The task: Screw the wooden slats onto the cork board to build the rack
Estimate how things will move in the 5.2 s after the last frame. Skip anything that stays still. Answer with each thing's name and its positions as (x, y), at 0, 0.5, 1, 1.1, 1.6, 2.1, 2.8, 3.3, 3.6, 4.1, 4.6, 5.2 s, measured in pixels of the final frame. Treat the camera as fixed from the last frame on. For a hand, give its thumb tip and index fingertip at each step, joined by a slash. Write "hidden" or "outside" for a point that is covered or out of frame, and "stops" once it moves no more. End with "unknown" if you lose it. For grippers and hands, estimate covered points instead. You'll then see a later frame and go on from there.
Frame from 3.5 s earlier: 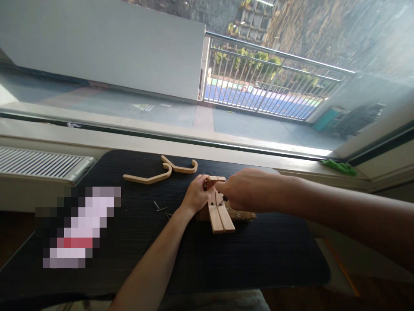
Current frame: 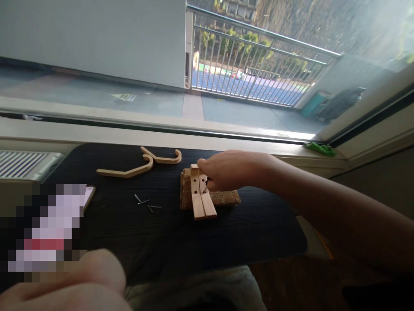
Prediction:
small black-handled screwdriver: (207, 181) (207, 183) (208, 182) (208, 183) (207, 184) hidden hidden (206, 189) stops
right hand: (211, 186)/(203, 179) (214, 180)/(211, 182) (214, 184)/(206, 179) (215, 183)/(205, 178) (218, 181)/(210, 189) (209, 181)/(211, 183) (206, 181)/(213, 185) (205, 180)/(211, 182) (212, 183)/(208, 183) (211, 182)/(211, 185) (208, 183)/(206, 180) unknown

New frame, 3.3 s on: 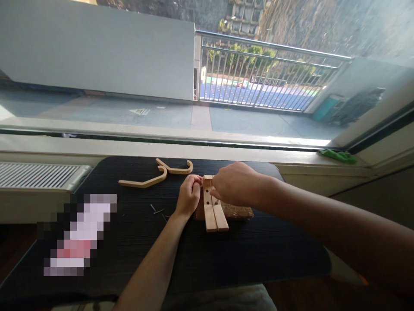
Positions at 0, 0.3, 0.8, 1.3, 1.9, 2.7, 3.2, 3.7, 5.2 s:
left hand: (197, 182)/(201, 185) (203, 180)/(202, 182) (201, 179)/(201, 182) (196, 179)/(199, 182) (200, 181)/(202, 181) (210, 189)/(209, 182) stops

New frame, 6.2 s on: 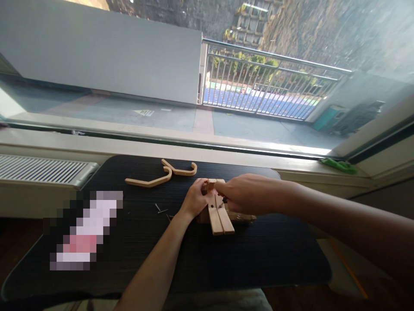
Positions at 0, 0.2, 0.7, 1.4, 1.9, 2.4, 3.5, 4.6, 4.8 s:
right hand: (230, 199)/(217, 194) (227, 200)/(219, 199) (222, 198)/(219, 198) (220, 197)/(221, 199) (233, 197)/(222, 195) (232, 197)/(216, 195) (233, 196)/(226, 198) (225, 197)/(227, 189) (225, 199)/(227, 191)

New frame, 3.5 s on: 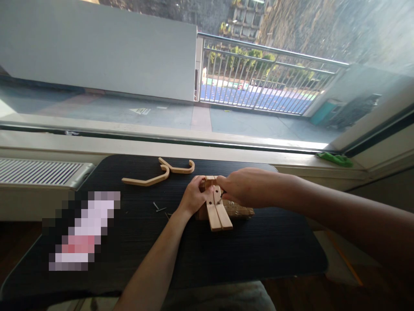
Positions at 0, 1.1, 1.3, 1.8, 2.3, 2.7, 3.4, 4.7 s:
right hand: (230, 192)/(224, 195) (223, 193)/(224, 186) (223, 195)/(225, 187) (231, 195)/(218, 188) (228, 194)/(212, 187) (227, 196)/(216, 192) (227, 195)/(218, 193) (221, 191)/(223, 191)

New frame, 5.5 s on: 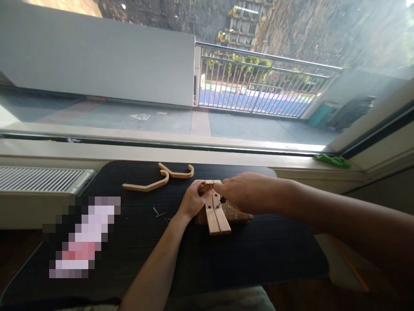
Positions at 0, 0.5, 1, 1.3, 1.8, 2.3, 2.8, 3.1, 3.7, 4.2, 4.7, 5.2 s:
left hand: (211, 191)/(210, 187) (209, 189)/(210, 187) (206, 189)/(211, 182) (206, 188)/(210, 176) (207, 186)/(210, 179) (208, 187)/(210, 181) (208, 187)/(210, 185) stops
right hand: (232, 197)/(219, 195) (223, 200)/(215, 195) (223, 200)/(215, 194) (223, 199)/(214, 194) (222, 199)/(215, 195) (223, 199)/(214, 195) (219, 195)/(217, 194) (228, 204)/(220, 193) (226, 203)/(221, 203) (221, 202)/(220, 197) (224, 194)/(215, 198) (227, 196)/(212, 192)

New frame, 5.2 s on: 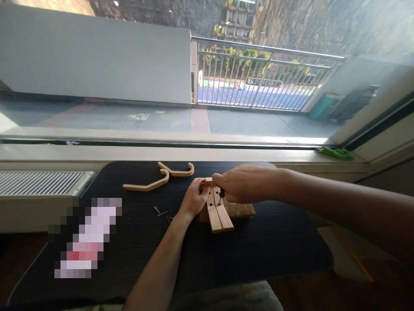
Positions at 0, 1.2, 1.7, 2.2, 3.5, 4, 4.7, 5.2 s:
left hand: (209, 185)/(210, 186) (209, 185)/(210, 184) (209, 186)/(210, 184) (209, 185)/(211, 185) (208, 186)/(211, 185) (209, 184)/(211, 184) (208, 189)/(209, 182) (208, 186)/(210, 175)
right hand: (228, 193)/(212, 190) (225, 196)/(214, 194) (228, 195)/(218, 197) (227, 193)/(225, 198) (219, 191)/(226, 196) (230, 191)/(222, 194) (221, 199)/(213, 195) (222, 196)/(212, 194)

